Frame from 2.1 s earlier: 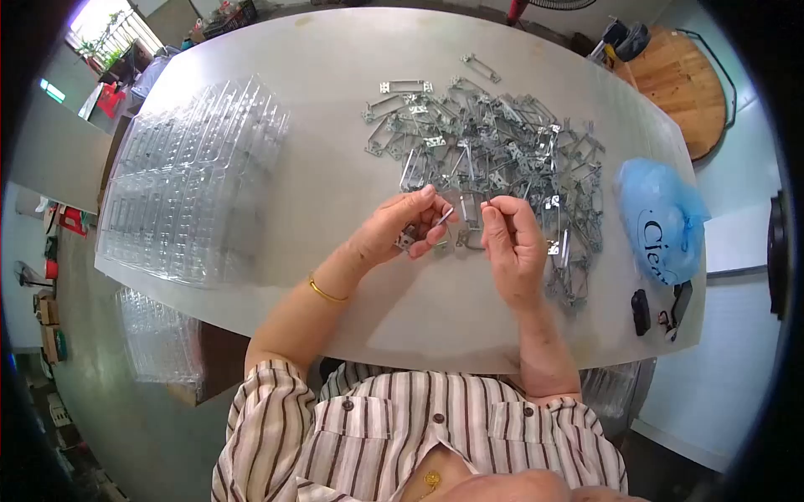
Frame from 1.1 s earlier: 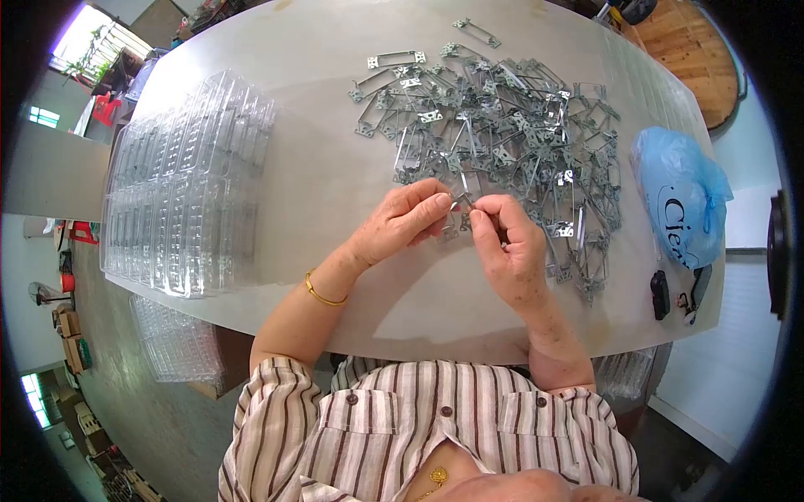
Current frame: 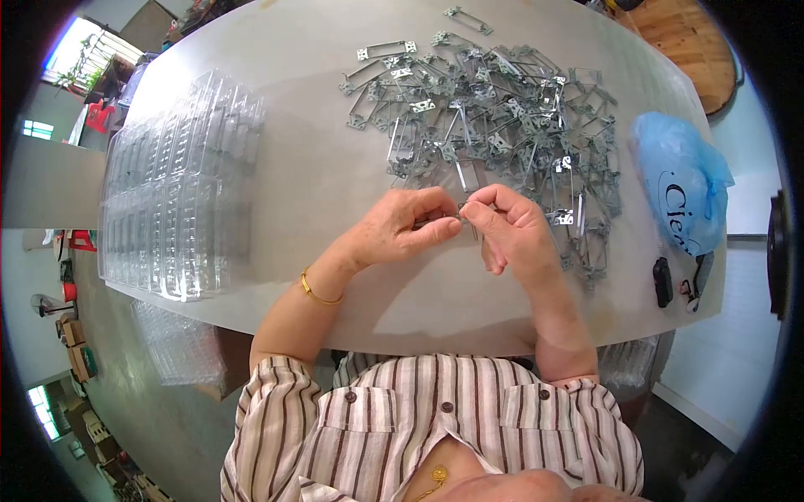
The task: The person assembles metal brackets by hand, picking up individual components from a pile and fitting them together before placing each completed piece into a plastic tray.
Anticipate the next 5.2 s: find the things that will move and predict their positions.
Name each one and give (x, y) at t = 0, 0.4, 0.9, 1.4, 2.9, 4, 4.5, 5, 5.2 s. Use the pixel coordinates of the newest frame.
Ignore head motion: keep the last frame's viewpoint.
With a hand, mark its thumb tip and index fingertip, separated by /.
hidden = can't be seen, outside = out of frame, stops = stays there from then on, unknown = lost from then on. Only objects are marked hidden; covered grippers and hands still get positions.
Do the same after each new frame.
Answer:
silver metal bracket: (435, 220) (426, 213) (425, 204) (444, 194) (433, 213) (449, 205) (434, 182) (418, 185) (425, 201)
thin metal pin tool: (471, 225) (498, 206) (463, 189) (464, 192) (467, 195) (468, 197) (485, 179) (457, 201) (475, 193)
left hand: (459, 226)/(448, 224) (440, 191)/(455, 212) (428, 176)/(446, 198) (437, 189)/(444, 203) (440, 182)/(453, 212) (446, 187)/(451, 203) (375, 160)/(461, 165) (401, 178)/(433, 158) (410, 175)/(444, 189)
right hand: (473, 207)/(468, 212) (514, 178)/(504, 178) (476, 202)/(466, 199) (475, 203)/(470, 199) (479, 208)/(487, 201) (475, 212)/(481, 206) (495, 197)/(485, 193) (471, 207)/(461, 205) (486, 199)/(481, 201)

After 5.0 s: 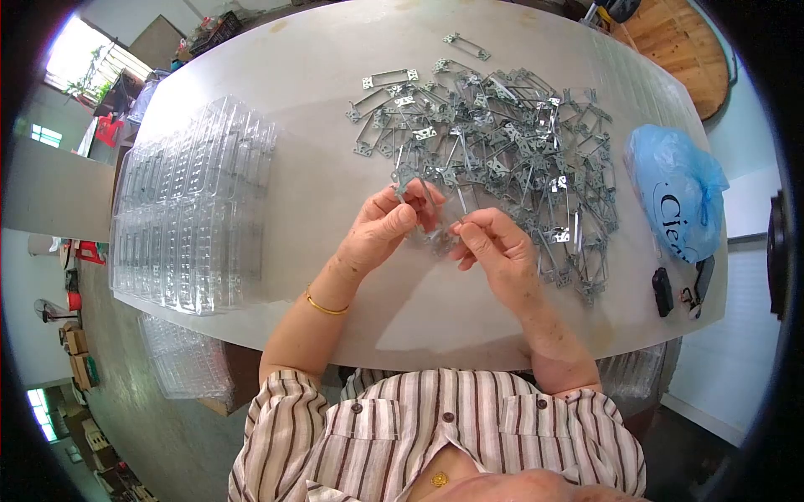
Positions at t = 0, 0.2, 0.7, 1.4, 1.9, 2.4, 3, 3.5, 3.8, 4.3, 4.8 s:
silver metal bracket: (421, 210) (427, 224) (441, 226) (452, 221) (452, 223) (443, 224) (431, 225) (446, 217) (448, 218) (458, 239) (430, 226)
thin metal pin tool: (457, 223) (474, 215) (472, 213) (470, 214) (470, 220) (491, 207) (467, 210) (470, 215) (470, 220) (475, 225) (468, 216)
left hand: (405, 203)/(435, 184) (414, 201)/(445, 213) (434, 204)/(456, 230) (453, 226)/(446, 233) (455, 233)/(443, 241) (464, 260)/(453, 256) (429, 199)/(442, 229) (439, 211)/(445, 233) (447, 221)/(447, 241) (455, 244)/(451, 258) (429, 198)/(444, 226)
right hand: (470, 228)/(461, 227) (484, 221)/(480, 222) (483, 225)/(476, 232) (478, 227)/(477, 232) (478, 223)/(469, 221) (492, 215)/(483, 217) (479, 221)/(472, 224) (479, 221)/(473, 228) (482, 220)/(472, 219) (485, 218)/(478, 233) (477, 229)/(473, 230)

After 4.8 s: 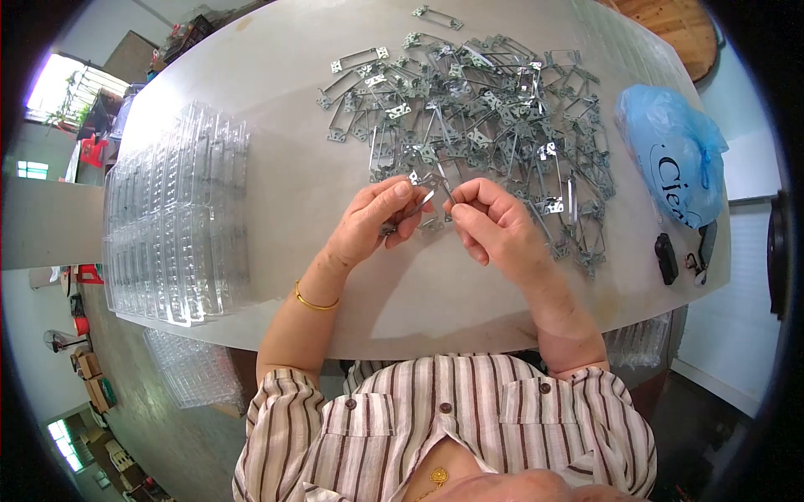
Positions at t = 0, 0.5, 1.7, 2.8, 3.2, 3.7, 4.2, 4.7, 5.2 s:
silver metal bracket: (408, 208) (423, 198) (432, 212) (435, 201) (437, 212) (429, 213) (423, 219) (414, 218) (239, 197)
thin metal pin tool: (448, 195) (446, 200) (468, 183) (435, 207) hidden hidden hidden (413, 247) (387, 287)
left hand: (404, 180)/(425, 207) (415, 189)/(427, 211) (442, 228)/(442, 197) (417, 198)/(419, 210) (425, 209)/(425, 217) (422, 205)/(428, 212) (417, 194)/(419, 204) (409, 182)/(408, 190) (282, 187)/(277, 188)
right hand: (458, 208)/(455, 209) (457, 211)/(450, 214) (479, 188)/(471, 186) (443, 216)/(444, 202) (448, 217)/(445, 207) (436, 225)/(432, 217) (431, 230)/(429, 220) (432, 243)/(426, 236) (403, 286)/(399, 282)

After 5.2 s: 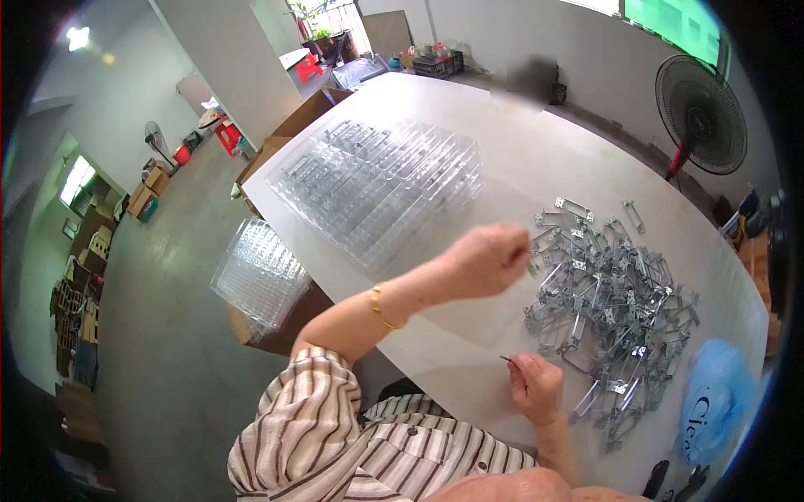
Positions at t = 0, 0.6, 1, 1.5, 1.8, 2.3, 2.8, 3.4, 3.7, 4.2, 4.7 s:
silver metal bracket: (469, 230) (376, 132) (388, 135) (391, 140) (390, 141) (389, 140) hidden hidden hidden hidden hidden
thin metal pin tool: (506, 359) (505, 355) (505, 354) (505, 355) (504, 353) (505, 353) (514, 348) (489, 376) (480, 407) (497, 410) (486, 409)
left hand: (524, 256)/(521, 253) (363, 140)/(360, 140) (372, 145)/(371, 140) (374, 147)/(374, 143) (374, 148)/(373, 143) (376, 146)/(375, 142) (480, 166)/(471, 160) (543, 306)/(540, 298) (534, 311)/(533, 306) (539, 309)/(536, 304) (562, 298)/(556, 294)
right hand: (514, 366)/(518, 361) (514, 362)/(517, 358) (514, 361)/(517, 357) (514, 361)/(518, 356) (515, 361)/(518, 357) (515, 361)/(518, 357) (520, 361)/(526, 355) (497, 383)/(502, 379) (487, 417)/(495, 413) (498, 422)/(503, 416) (491, 419)/(497, 412)

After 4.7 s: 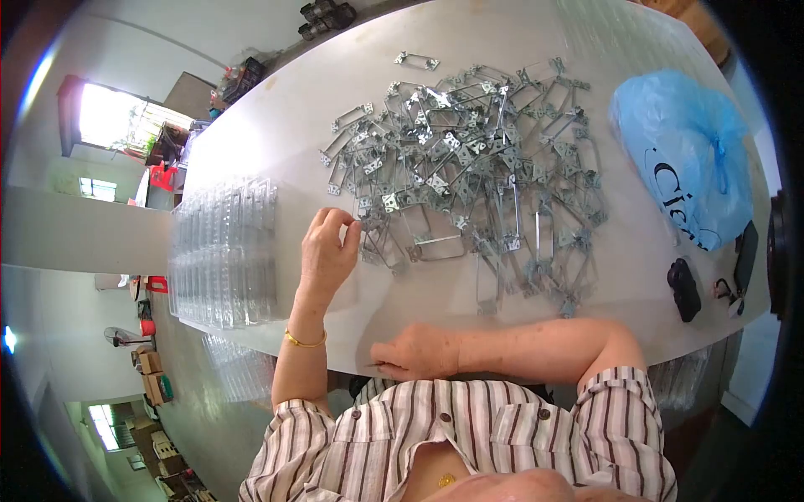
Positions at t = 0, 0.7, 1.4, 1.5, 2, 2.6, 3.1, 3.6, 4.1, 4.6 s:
thin metal pin tool: (373, 365) (373, 363) (373, 364) (373, 364) (373, 362) (372, 363) (372, 363) (371, 363) (373, 355) (381, 337)
silver metal bracket: hidden hidden hidden hidden (407, 135) (394, 185) (354, 195) (366, 212) (340, 239) (337, 253)
left hand: (359, 223)/(352, 224) (431, 115)/(433, 111) (437, 111)/(448, 103) (438, 119)/(446, 113) (400, 124)/(404, 121) (389, 168)/(401, 167) (342, 177)/(357, 178) (338, 203)/(346, 203) (334, 228)/(347, 212) (336, 253)/(346, 225)
right hand: (387, 370)/(389, 360) (387, 369)/(387, 357) (386, 371)/(384, 358) (387, 369)/(385, 356) (384, 370)/(384, 357) (385, 369)/(386, 358) (386, 369)/(380, 360) (381, 370)/(381, 360) (380, 365)/(377, 355) (384, 350)/(384, 341)

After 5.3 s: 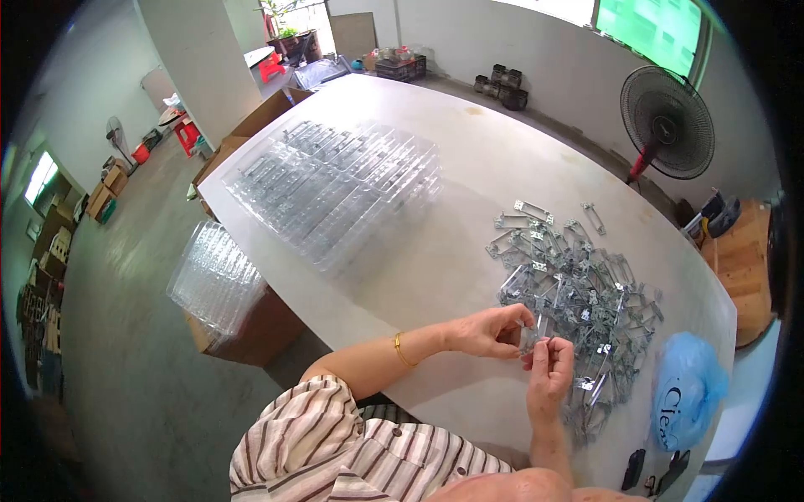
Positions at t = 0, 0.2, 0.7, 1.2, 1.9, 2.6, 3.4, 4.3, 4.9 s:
thin metal pin tool: (512, 369) (526, 361) (560, 341) (572, 334) (547, 337) (543, 339) hidden (543, 339) (543, 349)
left hand: (519, 355)/(531, 330) (517, 364)/(531, 339) (527, 329)/(530, 335) (525, 325)/(523, 336) (521, 335)/(523, 338) (517, 357)/(527, 338) (515, 350)/(524, 348) (517, 331)/(526, 333) (519, 346)/(523, 346)
right hand: (543, 346)/(544, 346) (542, 345)/(545, 345) (552, 344)/(558, 343) (568, 344)/(568, 340) (547, 348)/(549, 347) (547, 349)/(541, 346) (574, 343)/(568, 346) (543, 349)/(542, 349) (550, 347)/(539, 344)

